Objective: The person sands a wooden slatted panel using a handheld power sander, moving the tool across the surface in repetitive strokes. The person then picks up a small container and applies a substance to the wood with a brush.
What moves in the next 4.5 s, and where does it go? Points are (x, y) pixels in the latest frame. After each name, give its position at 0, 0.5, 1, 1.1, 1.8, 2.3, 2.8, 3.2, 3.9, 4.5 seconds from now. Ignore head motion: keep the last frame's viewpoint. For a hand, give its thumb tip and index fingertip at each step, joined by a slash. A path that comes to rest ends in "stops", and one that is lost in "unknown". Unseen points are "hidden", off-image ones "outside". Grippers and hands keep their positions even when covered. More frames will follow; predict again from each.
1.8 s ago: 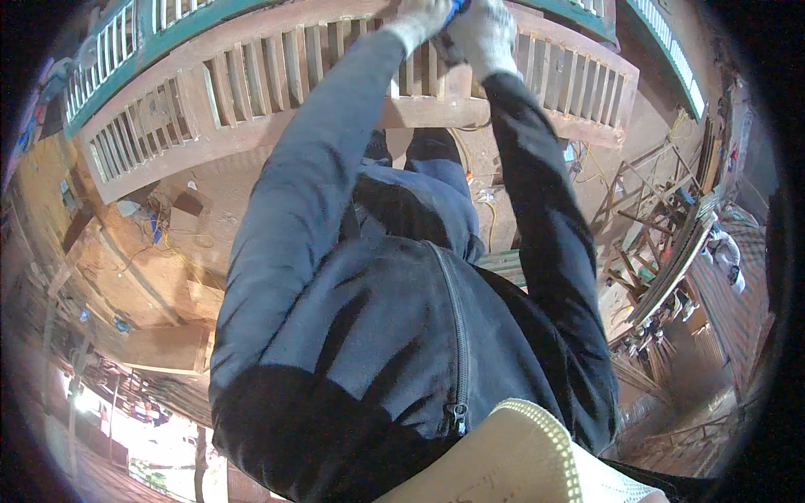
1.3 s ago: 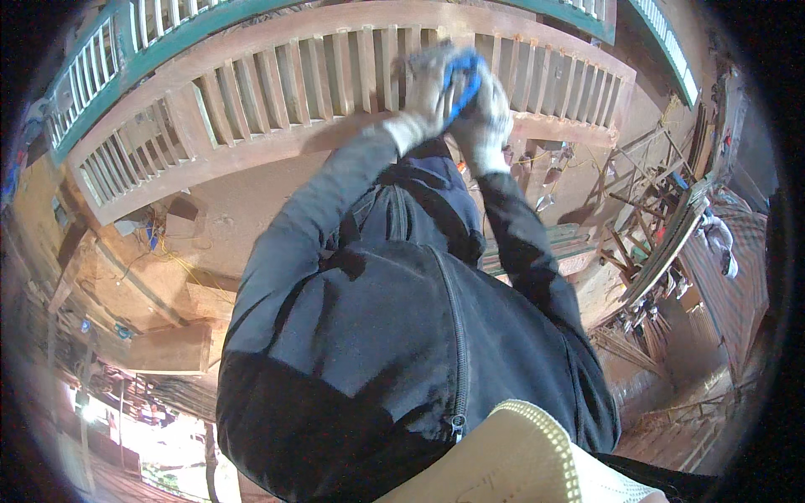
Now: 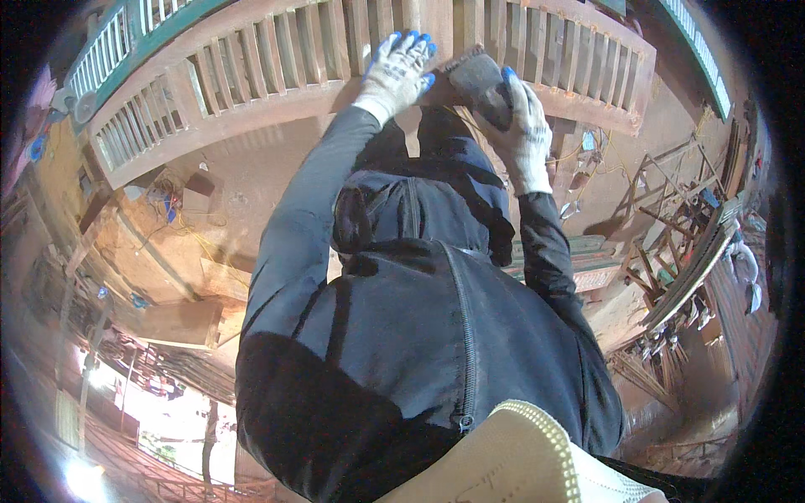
blue-grey handheld power sander: (481, 86) (504, 88) (421, 25) (447, 8) (300, 51) (295, 106) (325, 22) (357, 82) (390, 104) (400, 102)
left hand: (426, 73)/(426, 41) (378, 98)/(368, 96) outside outside (277, 25)/(294, 23) (290, 94)/(307, 85) outside (380, 65)/(386, 63) (400, 86)/(398, 82) (410, 62)/(411, 67)
right hand: (479, 110)/(510, 71) (503, 114)/(529, 77) (389, 18)/outside (440, 6)/outside (316, 61)/(300, 31) (314, 129)/(305, 99) (313, 7)/outside (377, 111)/(389, 68) (396, 151)/(420, 118) (399, 141)/(416, 124)

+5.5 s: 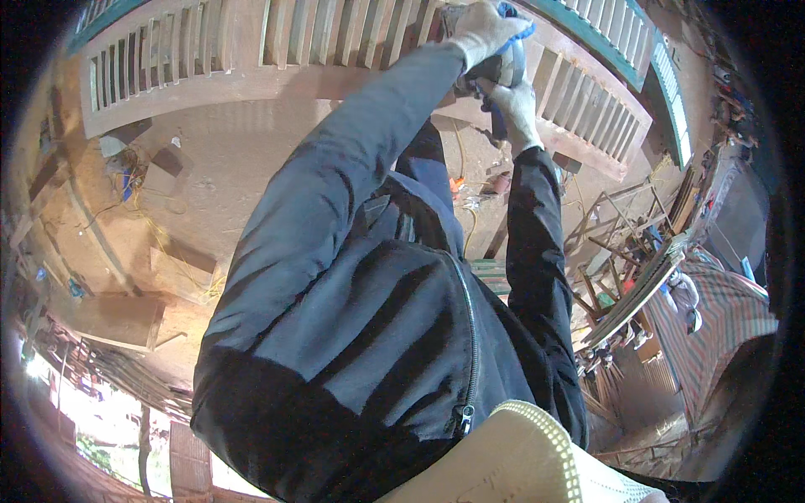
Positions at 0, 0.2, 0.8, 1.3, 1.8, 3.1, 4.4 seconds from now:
blue-grey handheld power sander: (491, 55) (503, 38) (487, 53) (483, 53) (475, 74) outside outside
left hand: (526, 16)/(515, 14) (533, 4)/(523, 4) (515, 9)/(506, 8) (505, 7)/(499, 9) (471, 51)/(467, 41) (209, 76)/(212, 94) (196, 93)/(198, 114)
right hand: (480, 74)/(493, 63) (492, 61)/(506, 58) (477, 75)/(497, 52) (476, 67)/(494, 36) (471, 109)/(483, 87) outside (464, 28)/outside

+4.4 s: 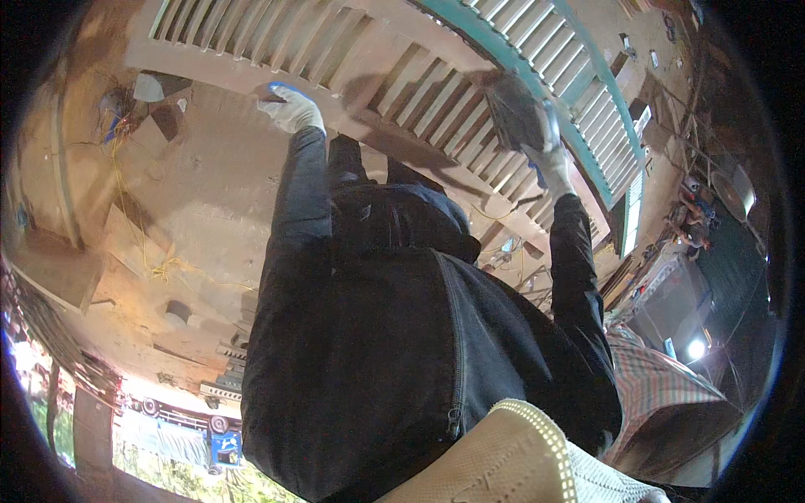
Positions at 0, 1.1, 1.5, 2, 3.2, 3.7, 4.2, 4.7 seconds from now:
blue-grey handheld power sander: (522, 116) (402, 147) (431, 148) (407, 144) (504, 131) (506, 131) (537, 138) (525, 124)
left hand: (273, 83)/(257, 102) (420, 142)/(418, 135) (450, 139)/(447, 127) (386, 108)/(385, 102) (528, 112)/(520, 106) (534, 118)/(527, 113) (567, 129)/(556, 118) (544, 102)/(528, 95)
right hand: (519, 148)/(541, 114) (403, 181)/(420, 153) (430, 172)/(449, 143) (417, 170)/(431, 139) (495, 146)/(508, 130) (496, 146)/(514, 136) (519, 147)/(531, 139) (512, 139)/(526, 119)

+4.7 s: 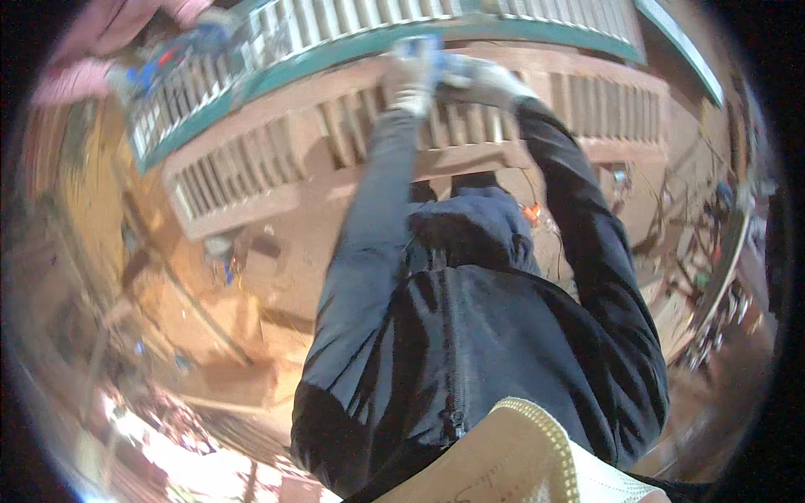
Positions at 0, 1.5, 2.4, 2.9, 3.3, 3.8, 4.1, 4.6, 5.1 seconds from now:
blue-grey handheld power sander: (443, 70) (520, 97) (540, 93) (538, 75) (525, 76) (589, 170) (609, 153) (447, 125) (416, 114)
left hand: (427, 41)/(421, 48) (524, 137)/(503, 131) (576, 130)/(517, 110) (564, 97)/(509, 87) (543, 100)/(510, 79) (575, 181)/(578, 152) (599, 165)/(606, 134) (444, 160)/(415, 125) (428, 108)/(409, 112)
right hand: (445, 93)/(444, 64) (527, 89)/(532, 74) (543, 81)/(549, 74) (533, 58)/(539, 50) (524, 76)/(522, 45) (600, 196)/(599, 158) (614, 173)/(614, 137) (541, 174)/(557, 139) (599, 177)/(605, 168)

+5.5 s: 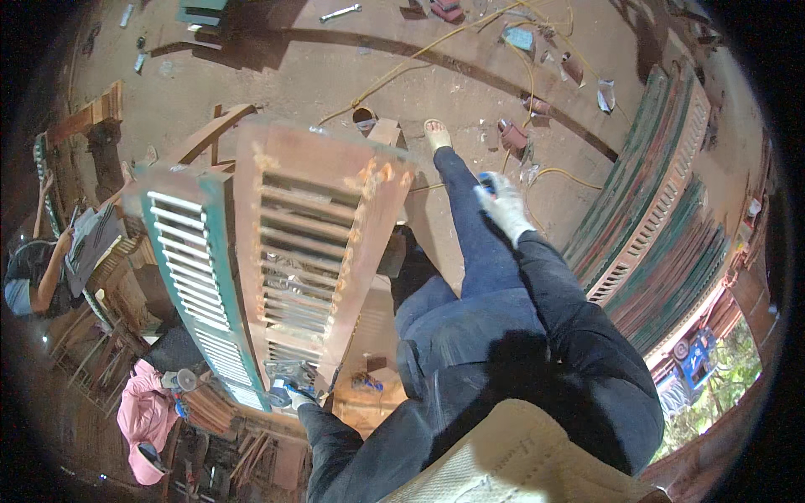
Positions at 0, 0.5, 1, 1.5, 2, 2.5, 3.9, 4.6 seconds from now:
blue-grey handheld power sander: (291, 384) (296, 401) (293, 395) (290, 389) (292, 375) (293, 376) (294, 419) (294, 419)
small round container of brown filler: (365, 121) (365, 121) (359, 126) (423, 79) (510, 116) (330, 295) (337, 414) (333, 425)
small flat filler applicator: (366, 124) (366, 124) (362, 132) (422, 81) (514, 117) (348, 329) (318, 453) hidden
left hand: (281, 380)/(292, 375) (286, 392)/(295, 389) (280, 392)/(289, 392) (277, 380)/(287, 377) (302, 368)/(295, 368) (305, 378)/(309, 386) (336, 436)/(307, 405) (327, 446)/(299, 419)
right hand: (478, 192)/(484, 181) (425, 120)/(429, 118) (369, 127)/(371, 128) (429, 91)/(432, 92) (538, 129)/(533, 117) (362, 312)/(357, 294) (326, 436)/(315, 438) (342, 433)/(331, 437)

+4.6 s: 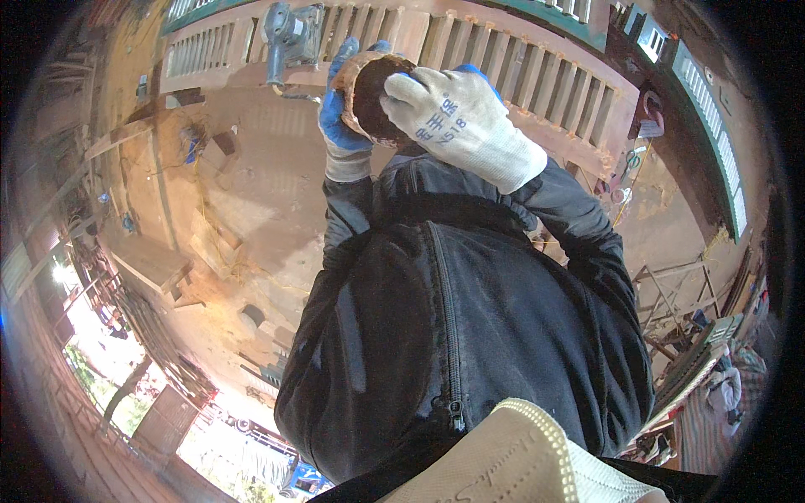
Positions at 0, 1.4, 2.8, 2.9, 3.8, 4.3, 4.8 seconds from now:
small round container of brown filler: (375, 97) (394, 90) (393, 170) (397, 171) (385, 166) stops
small flat filler applicator: hidden (419, 85) (408, 56) (407, 57) (405, 63) stops
left hand: (320, 89)/(354, 45) (343, 75)/(372, 44) (354, 180)/(376, 150) (356, 181)/(380, 152) (351, 175)/(369, 149) stops
right hand: (412, 116)/(396, 98) (421, 95)/(423, 78) (425, 59)/(411, 51) (424, 61)/(411, 54) (429, 64)/(410, 56) (426, 68)/(409, 60) (414, 75)/(413, 67)

